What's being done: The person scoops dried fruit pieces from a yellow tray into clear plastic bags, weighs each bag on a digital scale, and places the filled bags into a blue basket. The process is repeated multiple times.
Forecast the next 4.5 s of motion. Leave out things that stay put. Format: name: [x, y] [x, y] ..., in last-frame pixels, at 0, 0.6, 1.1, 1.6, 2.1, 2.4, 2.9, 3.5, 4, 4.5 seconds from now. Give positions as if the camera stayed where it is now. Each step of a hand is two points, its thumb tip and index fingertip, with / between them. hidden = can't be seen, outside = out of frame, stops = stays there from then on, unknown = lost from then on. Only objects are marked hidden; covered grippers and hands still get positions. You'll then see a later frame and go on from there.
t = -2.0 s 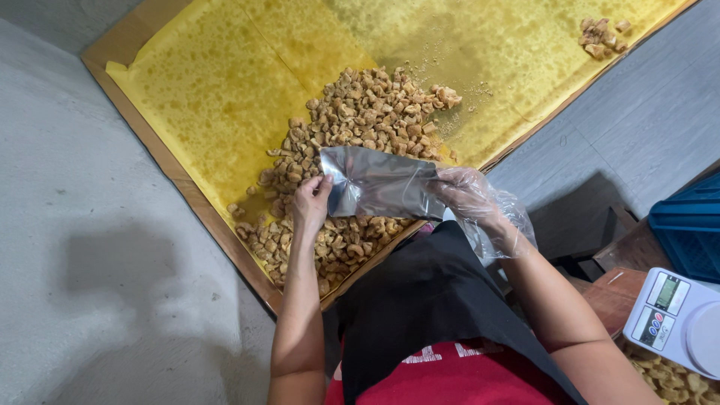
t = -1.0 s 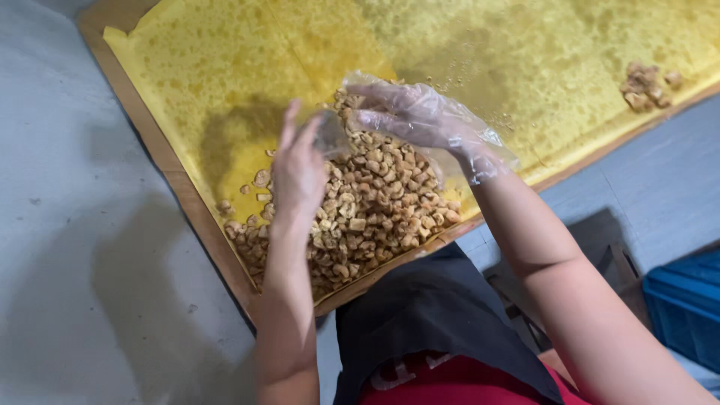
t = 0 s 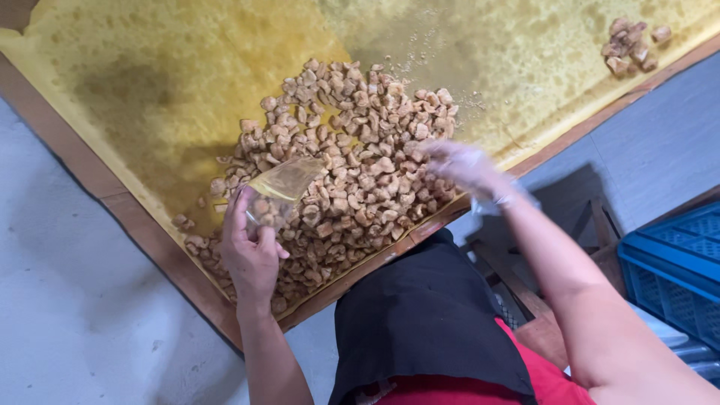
clear plastic pouch: [280, 192] [294, 210] [316, 214] [369, 172] [364, 173] [360, 202] [319, 217] [317, 221] [308, 238] [368, 192]
handful of dried fruit pieces: hidden hidden [390, 172] [377, 160] [365, 168] hidden hidden hidden hidden hidden
left hand: [264, 226]/[249, 186] [277, 249]/[263, 207] [305, 241]/[294, 196] [378, 195]/[342, 154] [377, 186]/[346, 153] [346, 221]/[340, 188] [306, 241]/[297, 206] [307, 246]/[296, 211] [297, 266]/[285, 223] [372, 205]/[344, 168]
right hand: [426, 168]/[422, 153] [436, 147]/[403, 149] [412, 129]/[376, 139] [406, 128]/[380, 119] [377, 163]/[370, 149] [439, 70]/[438, 61] [378, 149]/[389, 140] [428, 162]/[422, 174] [397, 142]/[376, 145] [423, 123]/[385, 127]

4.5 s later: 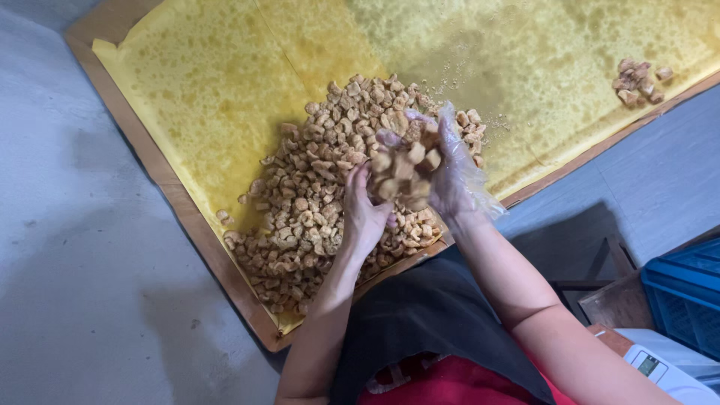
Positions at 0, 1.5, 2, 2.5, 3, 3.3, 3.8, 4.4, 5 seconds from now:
clear plastic pouch: [390, 185] [352, 186] [336, 198] [332, 211] [381, 187] [383, 187] [365, 216] [361, 204] [402, 203]
handful of dried fruit pieces: hidden hidden [456, 124] [439, 140] [421, 151] [397, 169] hidden hidden hidden
left hand: [393, 197]/[370, 161] [341, 205]/[335, 172] [322, 224]/[319, 188] [321, 233]/[315, 199] [366, 204]/[365, 165] [376, 203]/[374, 169] [353, 225]/[355, 187] [350, 226]/[352, 191] [384, 216]/[399, 189]
right hand: [448, 115]/[412, 121] [439, 128]/[444, 118] [485, 139]/[488, 133] [437, 144]/[430, 132] [428, 158]/[419, 135] [405, 175]/[399, 142] [491, 150]/[490, 143] [449, 165]/[450, 152] [534, 190]/[555, 160]

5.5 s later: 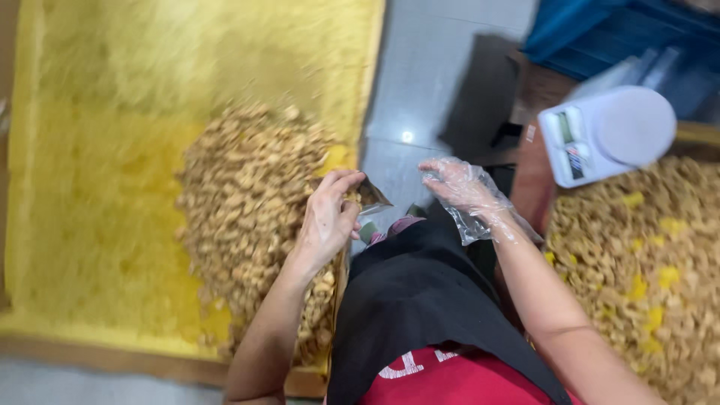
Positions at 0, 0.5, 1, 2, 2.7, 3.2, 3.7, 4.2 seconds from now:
clear plastic pouch: [367, 197] [691, 70] outside outside outside outside outside outside
left hand: [353, 202]/[363, 177] [685, 32]/outside outside outside outside outside outside outside
right hand: [425, 181]/[420, 165] [598, 244]/[600, 237] [599, 231]/[601, 224] [640, 166]/[611, 152] [643, 164]/[642, 142] [632, 161]/[643, 136] [632, 150]/[643, 123] [674, 143]/[682, 125]

